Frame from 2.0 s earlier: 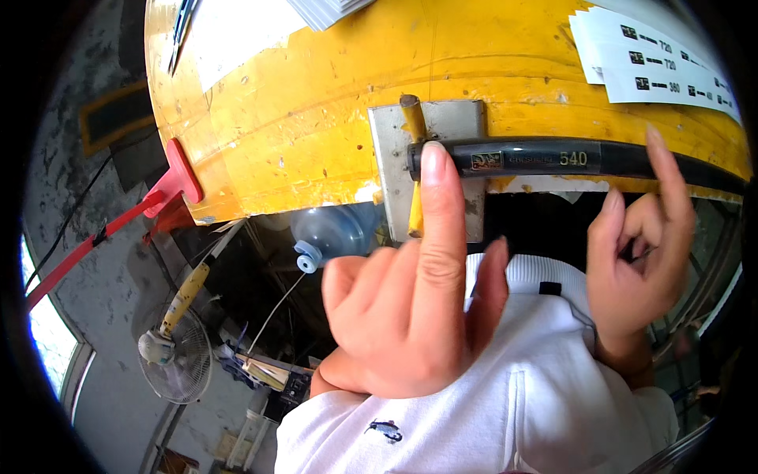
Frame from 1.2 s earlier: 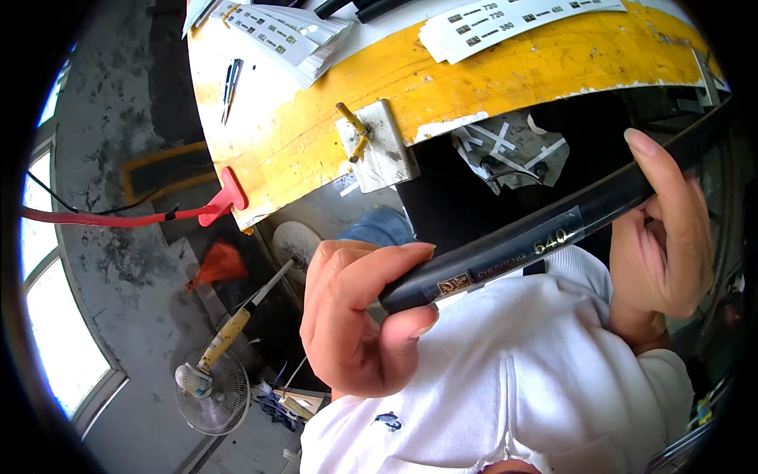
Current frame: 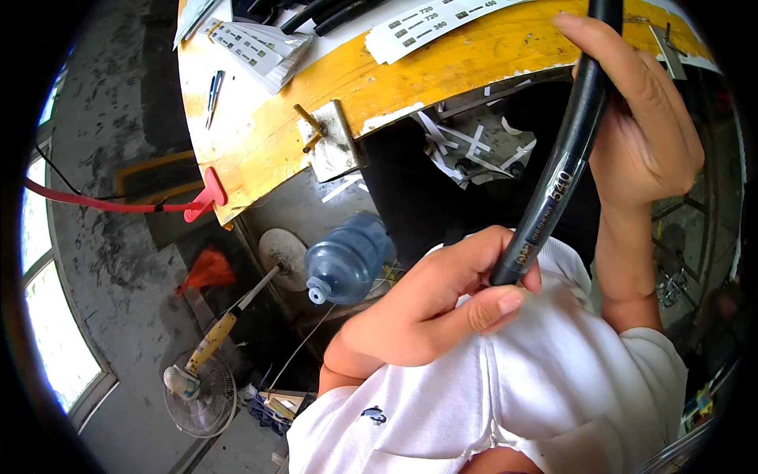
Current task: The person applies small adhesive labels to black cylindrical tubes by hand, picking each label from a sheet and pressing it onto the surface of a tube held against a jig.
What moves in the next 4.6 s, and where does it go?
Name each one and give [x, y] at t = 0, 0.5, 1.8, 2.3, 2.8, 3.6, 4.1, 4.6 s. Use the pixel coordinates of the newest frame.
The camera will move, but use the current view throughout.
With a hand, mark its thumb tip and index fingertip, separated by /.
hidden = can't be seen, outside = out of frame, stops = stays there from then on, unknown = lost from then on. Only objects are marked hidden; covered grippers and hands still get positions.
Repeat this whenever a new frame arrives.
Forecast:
black tapered tube marked 540: [586, 107] [554, 109] [560, 103] [566, 99] [626, 67] hidden hidden hidden
left hand: [529, 298]/[529, 281] [568, 313]/[553, 296] [565, 276]/[544, 272] [584, 292]/[548, 294] [656, 352]/[644, 316] unknown
right hand: [586, 53]/[582, 11] [527, 30]/outside [531, 35]/[531, 27] [574, 7]/[547, 46] unknown

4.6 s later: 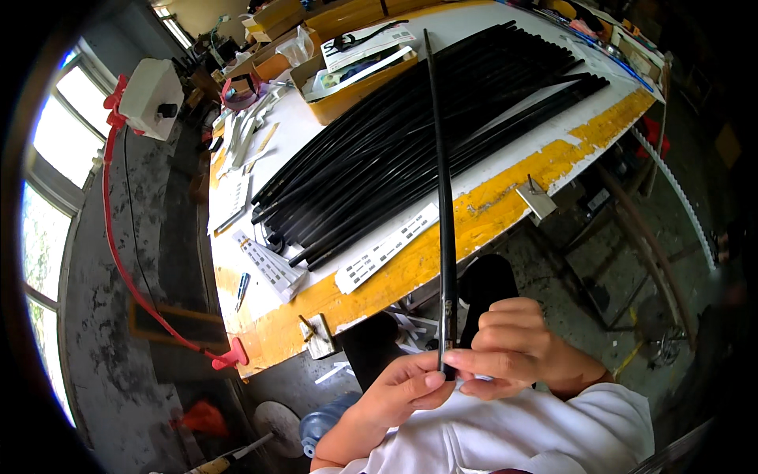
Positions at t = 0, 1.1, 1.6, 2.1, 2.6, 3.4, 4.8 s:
black tapered tube marked 540: [445, 196] [614, 248] [665, 248] [658, 242] [632, 240] stops
black tapered tube marked 540: hidden hidden hidden hidden hidden [377, 169] [427, 269]
left hand: [435, 373]/[464, 375] [536, 373]/[537, 361] [522, 351]/[524, 349] [455, 429]/[558, 399] [328, 430]/[437, 408] [275, 333]/[253, 315] [312, 336]/[305, 324]
right hand: [460, 368]/[452, 349] [567, 296]/[570, 269] [621, 294]/[625, 294] [630, 279]/[643, 279] [461, 193]/[453, 185] [430, 147]/[399, 142] [487, 228]/[460, 225]

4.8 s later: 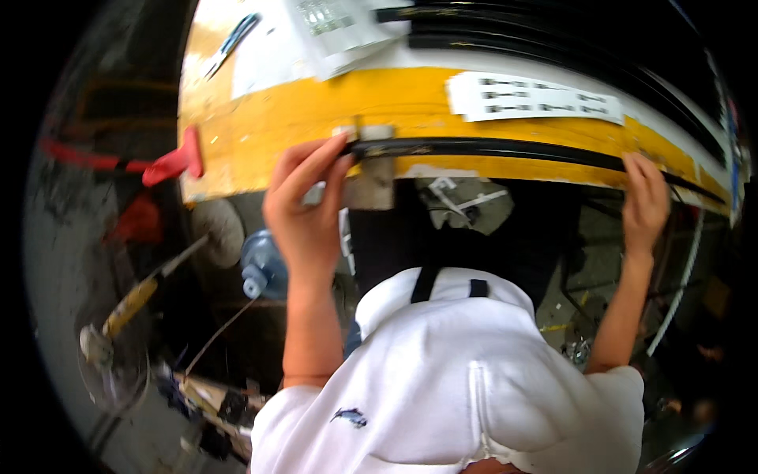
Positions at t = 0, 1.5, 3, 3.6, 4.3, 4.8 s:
black tapered tube marked 540: [545, 150] [584, 159] [575, 158] stops
long white label backing strip: [539, 95] [525, 81] [276, 137] stops
left hand: [344, 161]/[343, 136] [355, 131]/[362, 107] [497, 207]/[471, 125] [558, 206]/[526, 121] stops
right hand: [636, 178]/[628, 153] [584, 95]/[589, 94] [569, 116]/[573, 97] [571, 117]/[577, 101] [573, 105]/[582, 95] [578, 104]/[582, 103]

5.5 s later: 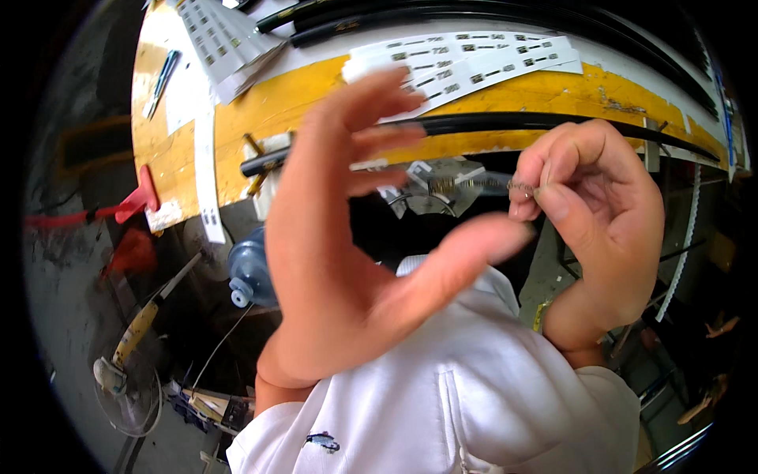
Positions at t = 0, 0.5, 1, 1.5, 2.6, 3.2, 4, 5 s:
black tapered tube marked 540: [503, 121] [503, 121] [503, 121] [415, 132] [356, 135] stops
clear label with gold 540 print: [474, 185] [412, 238] [341, 209] [356, 168] [329, 168] [321, 159] [322, 164] [325, 164]
left hand: [490, 202]/[410, 90] [371, 248]/[357, 249] [291, 217]/[278, 222] [265, 171]/[256, 163] [277, 186]/[261, 190] [280, 170]/[264, 181] [283, 176]/[265, 186] [286, 176]/[268, 185]
right hand: [547, 187]/[556, 175] [456, 233]/[465, 217] [385, 200]/[383, 185] [390, 160]/[390, 148] [367, 168]/[357, 141] [357, 157]/[342, 121] [365, 160]/[349, 119] [362, 162]/[342, 127]

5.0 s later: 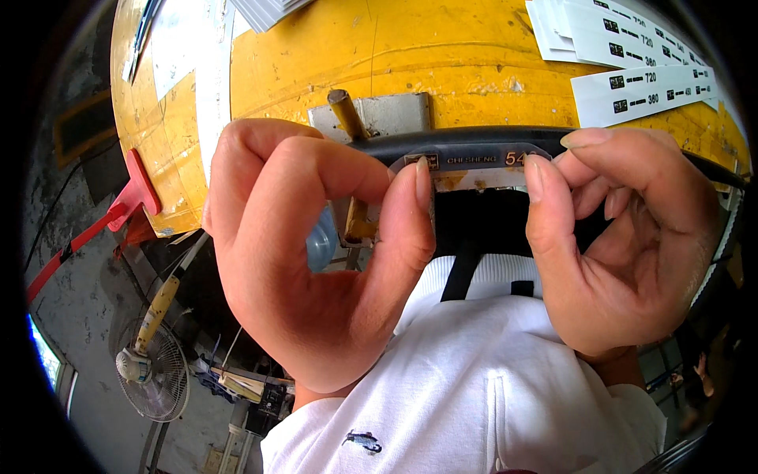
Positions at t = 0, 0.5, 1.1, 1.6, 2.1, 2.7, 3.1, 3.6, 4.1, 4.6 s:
black tapered tube marked 540: [551, 140] [551, 140] [551, 140] [551, 140] [551, 140] [578, 145] [573, 149] [581, 154] [632, 161] [645, 153]
clear label with gold 540 print: [471, 159] [467, 156] [470, 146] [483, 147] [473, 150] [488, 140] [496, 140] [491, 137] [473, 140] [473, 140]
left hand: [408, 179]/[372, 196] [401, 176]/[367, 195] [398, 168]/[367, 195] [392, 169]/[362, 194] [371, 159]/[351, 176] [342, 186]/[332, 162] [360, 163]/[337, 156] [358, 166]/[337, 158] [361, 162]/[335, 160] [352, 148]/[331, 145]
right hand: [544, 174]/[581, 131] [551, 172]/[587, 138] [537, 213]/[517, 141] [553, 188]/[543, 116] [550, 187]/[538, 117] [560, 197]/[545, 123] [520, 213]/[470, 133] [544, 223]/[517, 137] [577, 207]/[576, 117] [558, 199]/[553, 127]

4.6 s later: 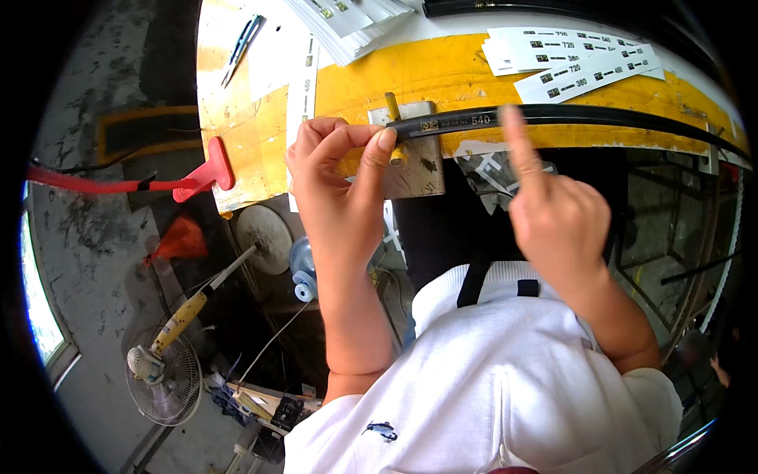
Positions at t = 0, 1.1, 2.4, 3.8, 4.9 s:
black tapered tube marked 540: [574, 115] hidden hidden [704, 204] hidden
left hand: [391, 138]/[378, 139] [576, 297]/[584, 254] [653, 373]/[636, 362] [636, 395]/[613, 381] [616, 282]/[615, 280]

